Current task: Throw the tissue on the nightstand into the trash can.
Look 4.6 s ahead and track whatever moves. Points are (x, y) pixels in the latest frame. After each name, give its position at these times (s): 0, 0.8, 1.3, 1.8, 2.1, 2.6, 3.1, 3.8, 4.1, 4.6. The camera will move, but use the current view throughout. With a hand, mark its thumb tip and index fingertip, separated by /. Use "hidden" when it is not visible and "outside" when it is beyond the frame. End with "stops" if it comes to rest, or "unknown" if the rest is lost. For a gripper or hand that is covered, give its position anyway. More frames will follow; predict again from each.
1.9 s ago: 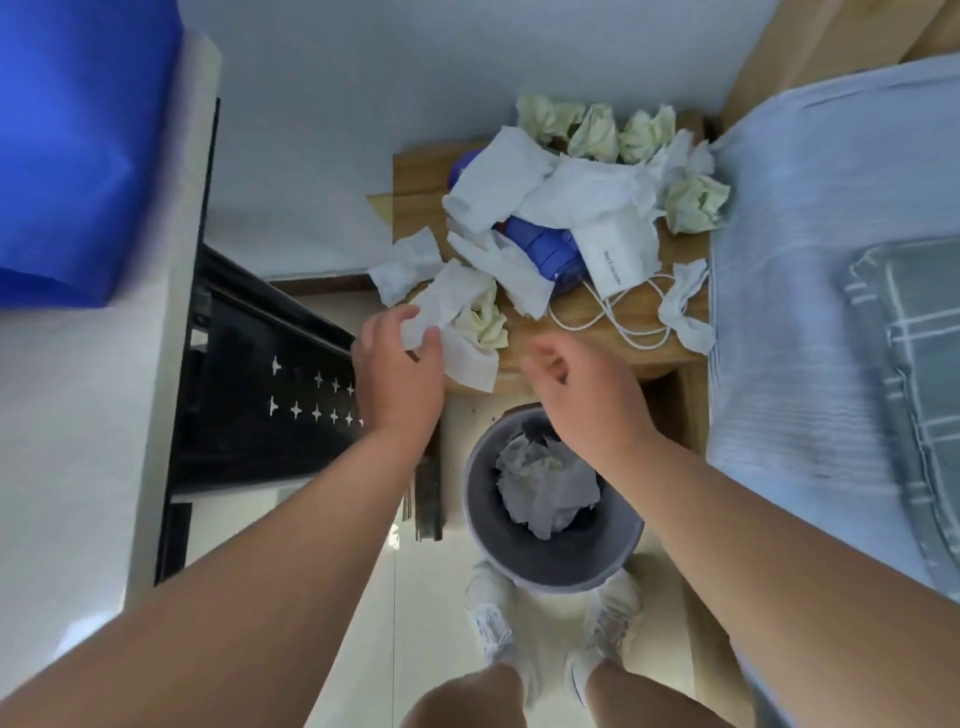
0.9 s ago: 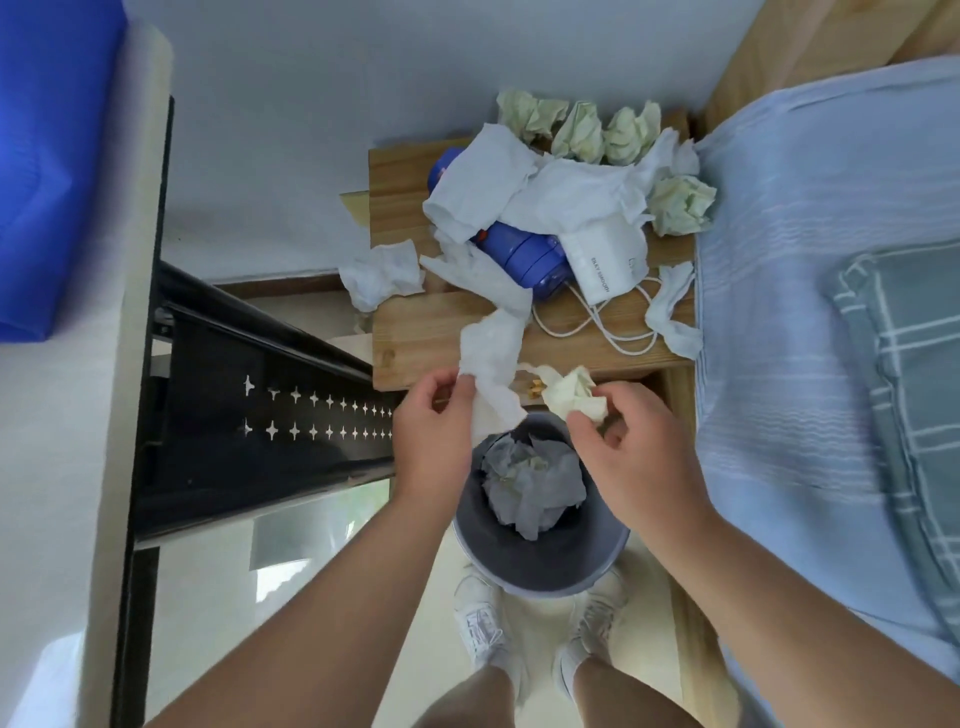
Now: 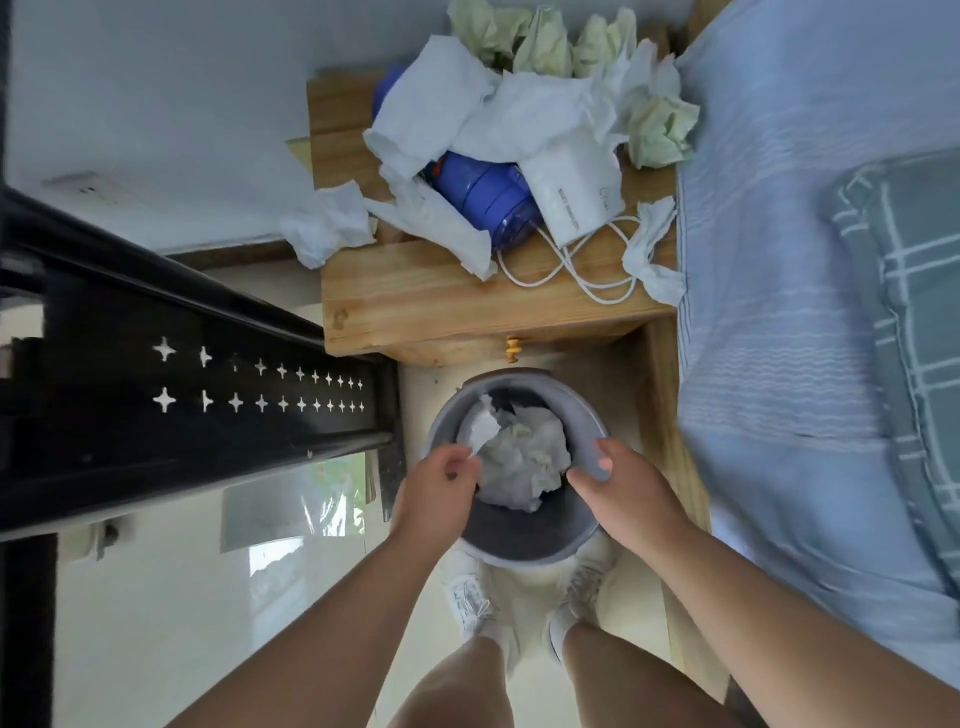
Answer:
small white tissue: (327, 222) (355, 234) (419, 295) (482, 463) (490, 496) hidden hidden hidden hidden hidden
long white tissue: (438, 222) (420, 225) (463, 264) (545, 411) (545, 463) hidden hidden hidden hidden hidden
twisted white tissue: (648, 252) (648, 252) (648, 252) (648, 252) (648, 252) (648, 252) (652, 226) (635, 305) (585, 471) (571, 432)
wide wrinkled white tissue: (528, 117) (528, 117) (528, 117) (528, 117) (528, 117) (528, 117) (545, 119) (533, 246) (510, 470) (524, 457)
left hand: (473, 453)/(473, 446) (364, 266)/(353, 236) (417, 295)/(421, 302) (478, 449)/(488, 447) (486, 498)/(490, 492) (523, 385)/(532, 381) (517, 160)/(525, 61) (534, 242)/(556, 268) (498, 461)/(504, 484) (498, 438)/(495, 428)
right hand: (571, 468)/(586, 447) (466, 259)/(462, 234) (508, 296)/(517, 308) (586, 460)/(595, 476) (571, 498)/(567, 489) (631, 373)/(622, 355) (628, 266)/(641, 191) (643, 293)/(635, 293) (589, 464)/(584, 475) (570, 452)/(562, 432)

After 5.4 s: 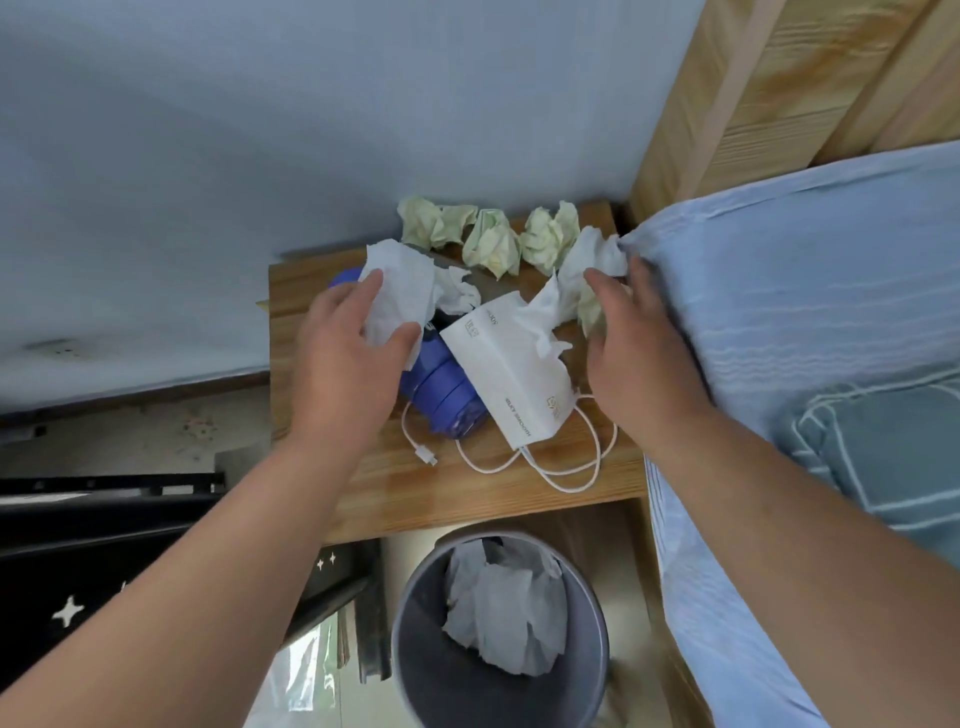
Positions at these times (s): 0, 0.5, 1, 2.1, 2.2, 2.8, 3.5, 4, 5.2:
large folded white tissue: (398, 293) (403, 353) (473, 643) (464, 605) (464, 605) (464, 605) hidden hidden hidden
crumpled pale green tissue: (594, 305) (605, 319) (581, 625) (505, 595) (505, 595) (505, 595) hidden hidden hidden
crumpled white tissue: (454, 290) (454, 290) (454, 290) (454, 290) (454, 290) (460, 287) (455, 577) (474, 661) hidden
crumpled white tissue: (588, 260) (588, 260) (588, 260) (588, 260) (588, 260) (555, 292) (560, 594) (505, 620) hidden
pair of crumpled pale green tissues: (463, 234) (463, 234) (463, 234) (463, 234) (463, 234) (463, 234) (463, 234) (463, 234) (490, 238)
left hand: (408, 319)/(370, 271) (390, 353)/(397, 347) (449, 644)/(453, 659) (406, 350)/(413, 333) (412, 310)/(419, 286) (436, 283)/(443, 279) (446, 589)/(437, 622) (456, 694)/(448, 656) (519, 260)/(487, 201)
right hand: (601, 337)/(592, 270) (603, 339)/(625, 321) (565, 645)/(587, 628) (596, 329)/(593, 295) (593, 292)/(594, 249) (581, 295)/(582, 288) (573, 606)/(569, 615) (521, 662)/(546, 643) (526, 266)/(530, 198)

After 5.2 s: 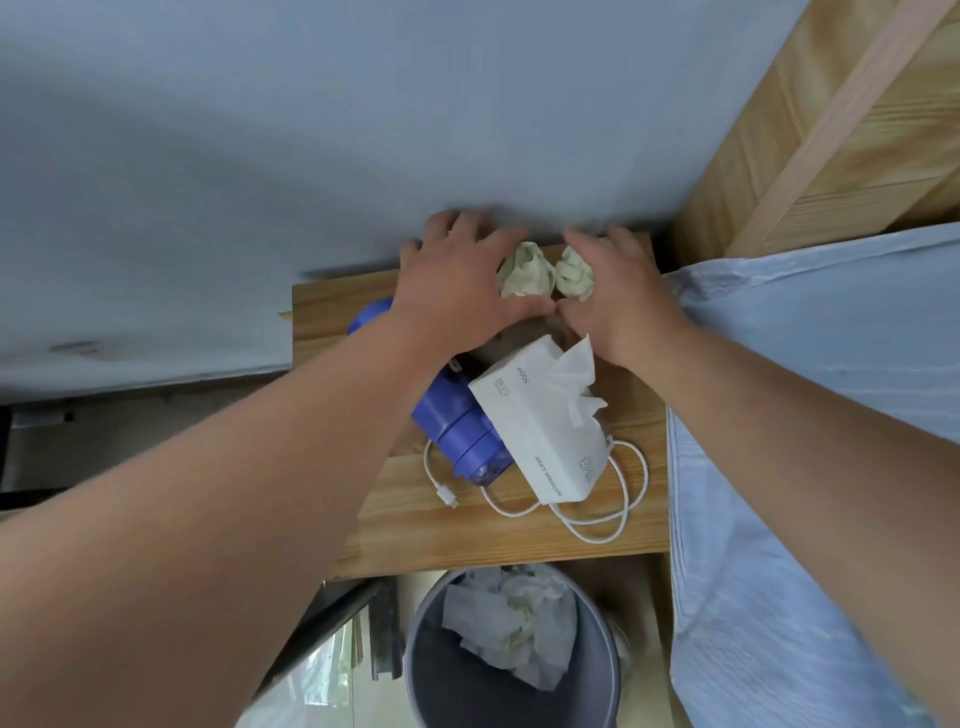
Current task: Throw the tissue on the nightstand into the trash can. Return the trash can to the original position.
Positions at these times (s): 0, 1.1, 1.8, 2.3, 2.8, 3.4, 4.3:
gray round trash can: (513, 654) (513, 654) (513, 654) (513, 654) (513, 661) outside hidden
pair of crumpled pale green tissues: (522, 272) (494, 221) (442, 680) (483, 681) (588, 723) stops
crumpled pale green tissue: (574, 273) (639, 232) (574, 661) (540, 662) stops
left hand: (553, 303)/(521, 233) (502, 248)/(488, 197) (447, 689)/(424, 653) (487, 702)/(456, 658) (424, 664)/(401, 632) outside unknown
right hand: (559, 304)/(567, 230) (604, 249)/(623, 194) outside/(546, 675) (540, 720)/(562, 674) (596, 693)/(601, 683) outside unknown

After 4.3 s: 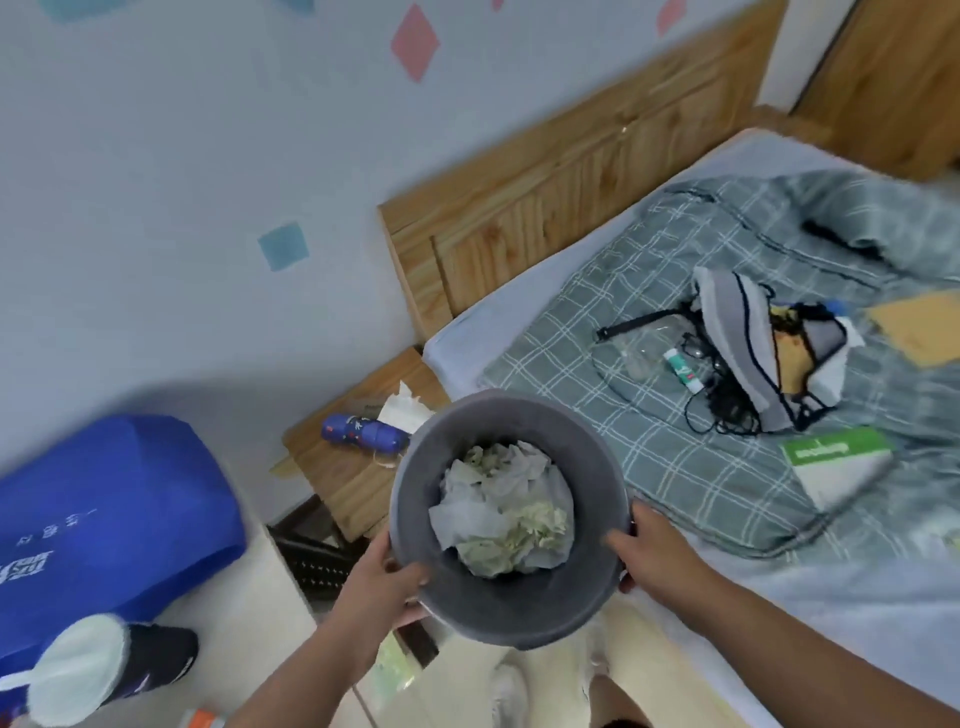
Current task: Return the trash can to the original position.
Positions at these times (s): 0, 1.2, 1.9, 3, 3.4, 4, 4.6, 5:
gray round trash can: (510, 518) hidden hidden hidden hidden hidden outside outside

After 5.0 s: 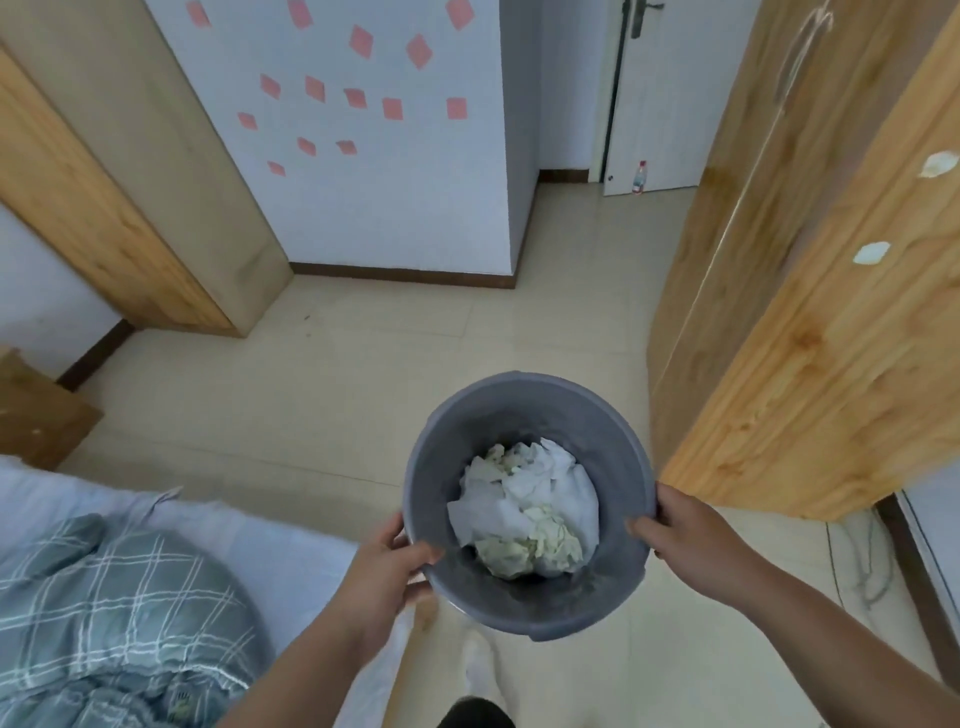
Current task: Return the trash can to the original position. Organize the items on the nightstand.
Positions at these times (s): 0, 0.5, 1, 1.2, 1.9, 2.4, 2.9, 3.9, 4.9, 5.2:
gray round trash can: (530, 506) (481, 302) (477, 216) (455, 179) (424, 159) (435, 202) (450, 259) (441, 257) (441, 257) hidden
left hand: (437, 562)/(442, 514) (420, 332)/(427, 313) (433, 227)/(437, 214) (418, 195)/(416, 186) (391, 168)/(396, 168) (411, 212)/(411, 208) (429, 268)/(428, 267) (374, 172)/(381, 170) (389, 211)/(387, 211) (475, 242)/(471, 244)
right hand: (630, 523)/(620, 519) (544, 313)/(538, 308) (525, 229)/(518, 226) (501, 183)/(493, 179) (456, 162)/(453, 160) (461, 201)/(459, 201) (471, 260)/(472, 262) (427, 163)/(423, 165) (364, 187)/(365, 188) (384, 226)/(391, 224)

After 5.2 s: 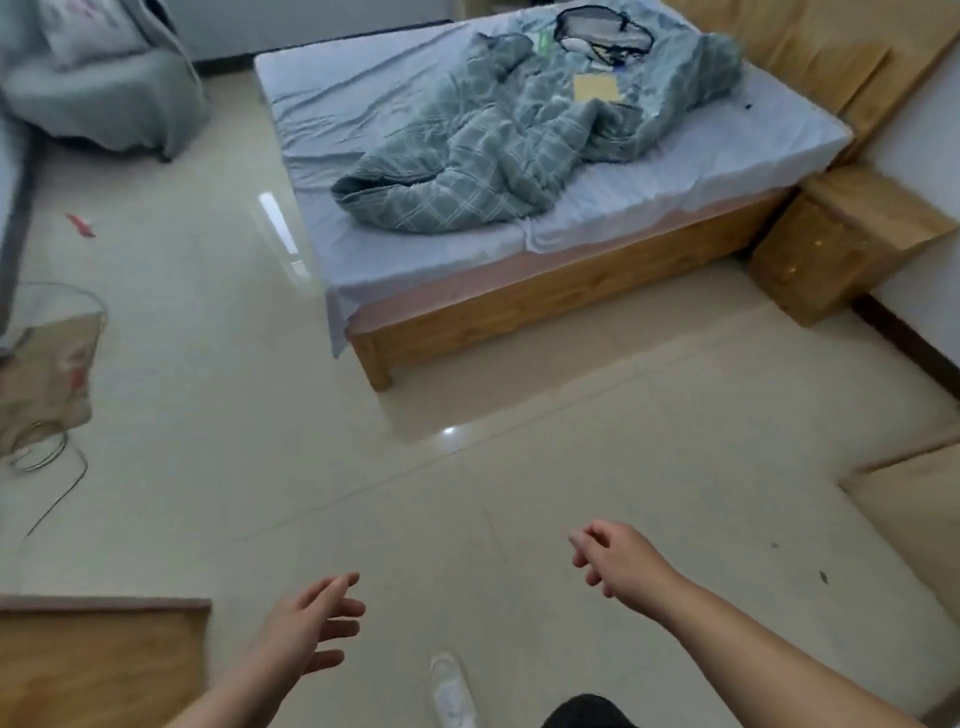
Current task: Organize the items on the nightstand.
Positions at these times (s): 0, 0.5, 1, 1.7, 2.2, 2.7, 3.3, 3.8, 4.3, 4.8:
left hand: (340, 580)/(357, 583) (237, 560)/(258, 556) (164, 474)/(182, 471) (56, 251)/(73, 249) (25, 207)/(38, 207) (10, 108)/(22, 108) (47, 37)/(56, 38) (53, 2)/(60, 4) outside outside
right hand: (574, 536)/(578, 561) (461, 460)/(464, 481) (335, 310)/(336, 321) (274, 244)/(272, 250) (176, 118)/(177, 124) (164, 84)/(164, 90) (162, 8)/(160, 11) outside outside outside

